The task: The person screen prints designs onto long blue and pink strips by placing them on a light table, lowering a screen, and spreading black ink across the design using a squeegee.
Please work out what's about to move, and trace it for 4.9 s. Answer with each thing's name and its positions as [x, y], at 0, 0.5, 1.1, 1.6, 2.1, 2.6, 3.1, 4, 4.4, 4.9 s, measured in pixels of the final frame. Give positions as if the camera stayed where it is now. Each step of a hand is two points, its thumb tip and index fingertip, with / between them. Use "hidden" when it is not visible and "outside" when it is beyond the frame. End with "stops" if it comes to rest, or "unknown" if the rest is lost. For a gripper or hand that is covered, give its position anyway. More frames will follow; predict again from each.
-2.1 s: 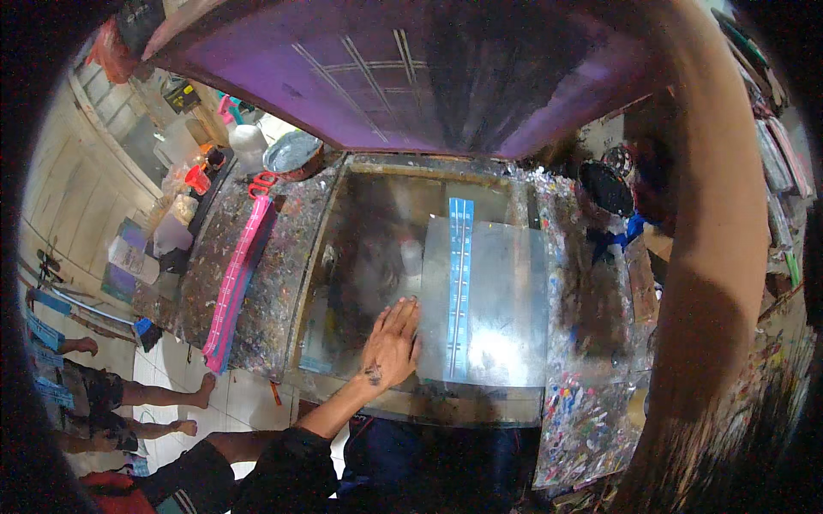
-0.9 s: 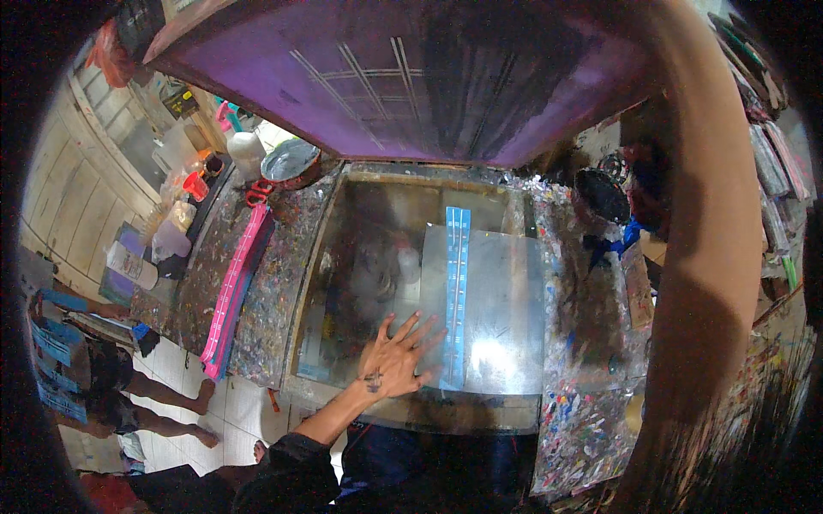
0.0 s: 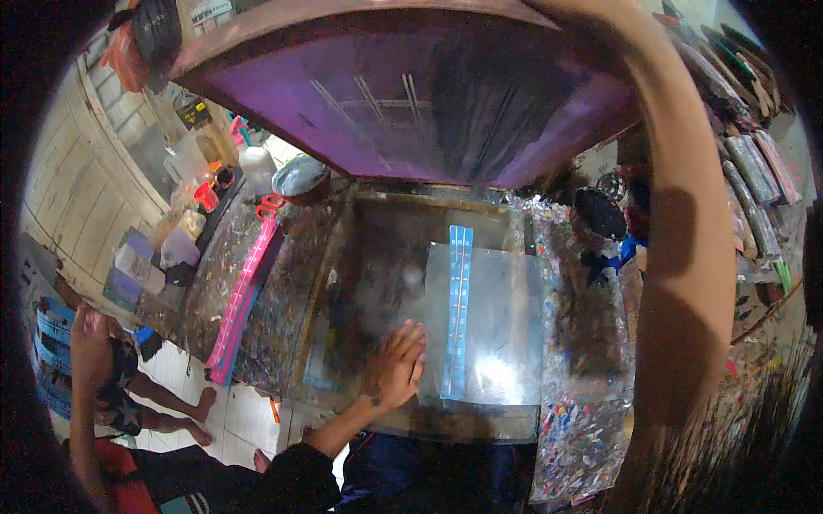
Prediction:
purple printing screen with red frame: [422, 100] [340, 279] [404, 302] [411, 302] [395, 300] [344, 196] [368, 148] [392, 114] [408, 103] [406, 92]
small squeegee: hidden hidden [455, 313] [462, 255] [439, 395] [491, 114] [496, 27] hidden hidden hidden
transparent film sheet: [484, 324] [522, 318] [580, 307] [580, 307] [580, 307] [580, 307] [580, 307] [605, 316] [504, 320] [478, 317]
blue patterned strip: [458, 311] [458, 311] hidden hidden hidden [438, 253] [456, 243] [266, 310] stops
left hand: [437, 369]/[434, 332] [395, 339]/[369, 284] [395, 435]/[382, 417] [391, 443]/[380, 423] [380, 427]/[360, 407] [425, 235]/[438, 241] [433, 277]/[443, 279] [549, 407]/[566, 379] [455, 365]/[455, 333] [442, 369]/[445, 332]
right hand: outside [473, 287]/[517, 279] [469, 315]/[470, 311] [468, 263]/[466, 250] [439, 407]/[453, 387] [444, 118]/[514, 128] [473, 35]/[483, 34] [529, 23]/[493, 2] outside/[480, 1] outside

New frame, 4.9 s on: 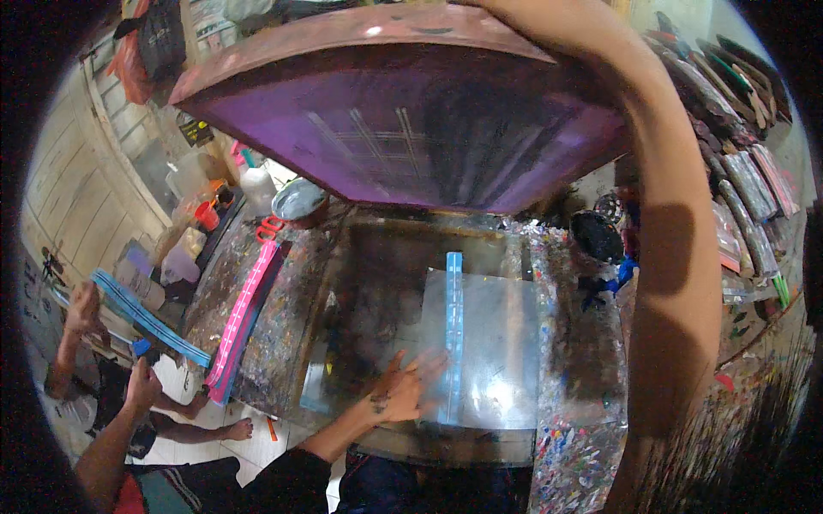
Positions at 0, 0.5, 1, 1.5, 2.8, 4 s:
purple printing screen with red frame: [418, 128] [419, 127] [416, 130] [410, 134] [421, 148] [411, 242]
transparent film sheet: [478, 350] [485, 347] [480, 348] [477, 349] [479, 349] [617, 365]
left hand: [439, 398]/[445, 362] [448, 391]/[454, 357] [443, 393]/[450, 358] [436, 394]/[444, 361] [434, 413]/[420, 377] [337, 311]/[291, 274]
right hand: [491, 10]/[480, 11] [504, 5]/[488, 4] [501, 8]/[480, 6] [498, 12]/[470, 7] [499, 6]/outside [397, 186]/[443, 181]

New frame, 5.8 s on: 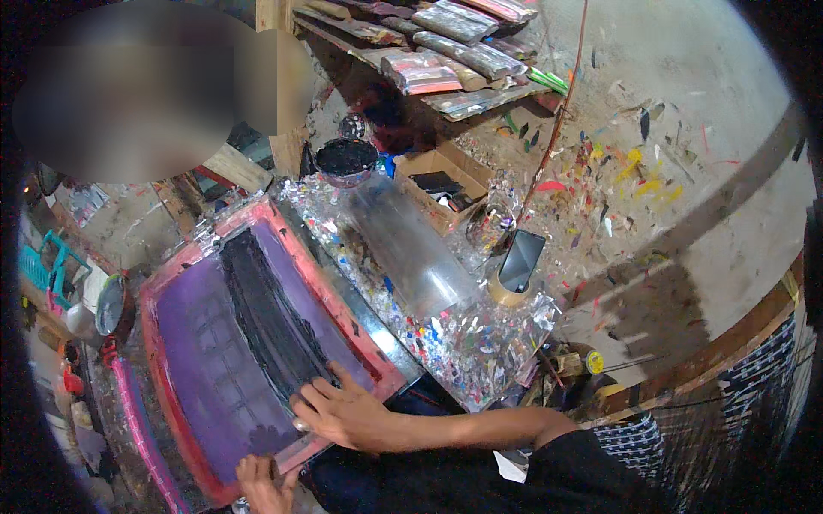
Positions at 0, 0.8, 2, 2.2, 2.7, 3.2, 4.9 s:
purple printing screen with red frame: [257, 347] [112, 252] [129, 221] [122, 232] [121, 198] [121, 184] [140, 193]
small squeegee: [304, 419] [147, 93] hidden hidden hidden hidden hidden
transparent film sheet: [405, 251] [405, 251] [418, 267] [383, 294] [314, 331] stops
left hand: [295, 469]/[270, 452] [223, 214]/[238, 211] [478, 357]/[475, 320] [437, 368]/[430, 338] [325, 373]/[302, 342] [320, 372]/[301, 342] [336, 405]/[314, 371]
right hand: [309, 429]/[303, 408] [110, 129]/[169, 79] [176, 62]/[153, 59] [174, 66]/[141, 72] [125, 53]/[130, 53] [118, 49]/[116, 55] [111, 60]/[111, 61]

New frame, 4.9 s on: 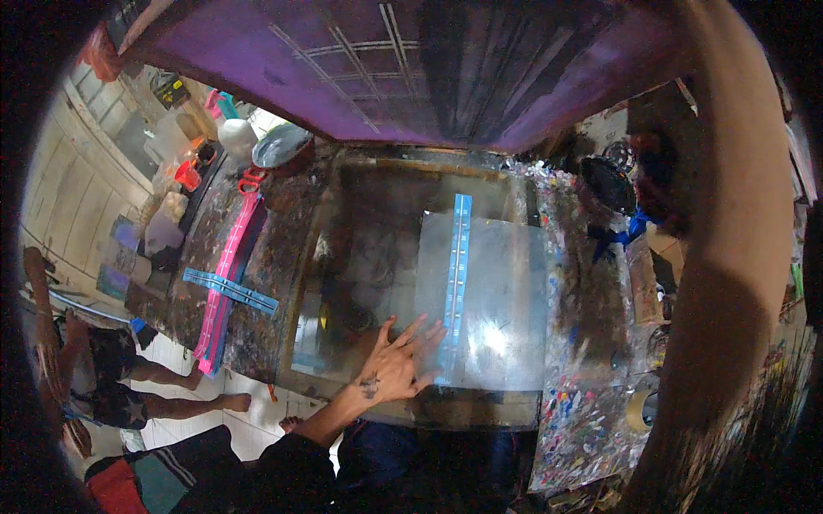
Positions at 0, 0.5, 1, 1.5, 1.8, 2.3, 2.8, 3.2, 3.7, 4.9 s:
purple printing screen with red frame: [411, 64] [412, 56] [412, 52] [395, 292] [393, 285] [400, 281] [405, 285] [379, 284] [377, 60] [423, 37]
small squeegee: hidden hidden hidden [434, 376] [428, 343] [458, 169] [437, 397] [490, 341] outside hidden
transparent film sheet: [481, 302] [480, 302] [539, 308] [612, 321] stops
blue patterned strip: [457, 288] [457, 288] [457, 288] [457, 288] [457, 288] [457, 288] [457, 288] [457, 288] [456, 281] [233, 277]
left hand: [434, 373]/[442, 332] [425, 372]/[434, 333] [476, 357]/[492, 327] [365, 420]/[360, 396] [375, 426]/[369, 409] [377, 432]/[374, 412] [379, 424]/[370, 404] [358, 389]/[333, 354] [439, 376]/[445, 364] [228, 318]/[214, 313]
right hand: outside outside outside [434, 385]/[453, 370] [445, 346]/[436, 331] [463, 190]/[461, 173] [443, 406]/[446, 388] [441, 342]/[500, 338] outside outside

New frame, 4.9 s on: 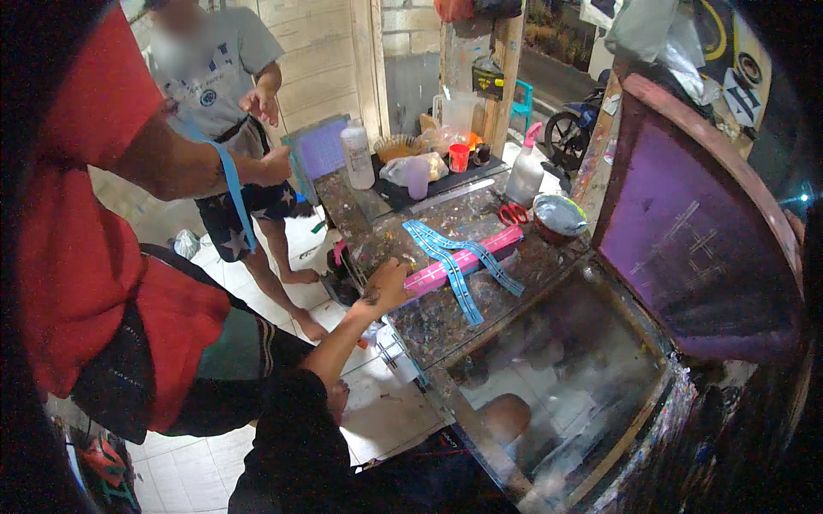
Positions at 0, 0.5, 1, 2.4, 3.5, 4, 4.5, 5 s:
purple printing screen with red frame: [694, 238] [687, 247] [692, 246] [705, 268] [699, 264] [695, 265] [691, 267] [700, 250]
transparent film sheet: [655, 493] [655, 493] [655, 493] [655, 493] [641, 480] [628, 440] [594, 427] [597, 425]
bunch of pink strips: [460, 261] [463, 262] [519, 405] [556, 419] [584, 406] stops
left hand: [409, 290]/[401, 275] [422, 303]/[410, 280] [463, 455]/[460, 431] [532, 449]/[544, 404] outside/[598, 508] [532, 243]/[558, 193] [506, 443]/[521, 425] [515, 444]/[523, 427]
right hand: [792, 208]/[783, 213] [775, 218]/[777, 220] [780, 222]/[774, 207] [782, 223]/[770, 203] [772, 219]/[761, 202] unknown

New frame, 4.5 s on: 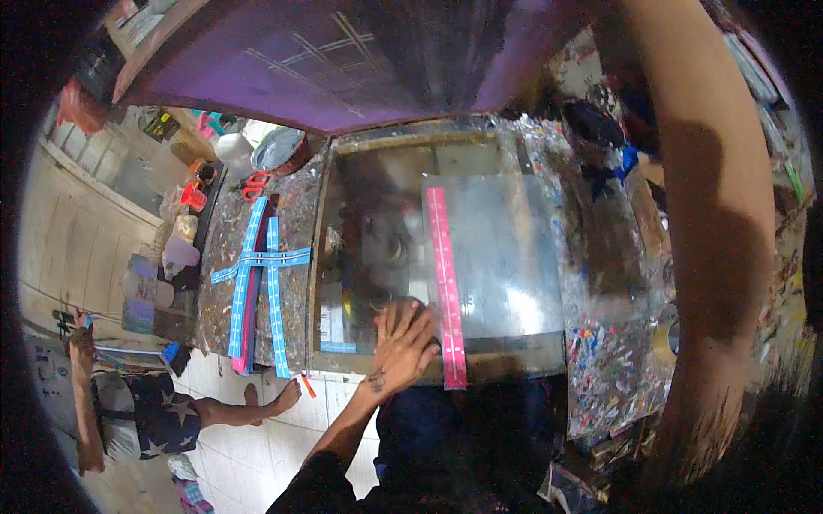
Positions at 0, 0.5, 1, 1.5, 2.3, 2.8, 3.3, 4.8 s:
purple printing screen with red frame: [373, 58] [364, 35] [365, 31] [365, 30] [375, 53] [382, 52] [389, 50] hidden
left hand: [432, 345]/[428, 319] [441, 338]/[434, 317] [439, 304]/[452, 268] [458, 295]/[459, 256] [459, 294]/[459, 255] [461, 298]/[457, 255] [460, 296]/[456, 254] [448, 323]/[446, 284]

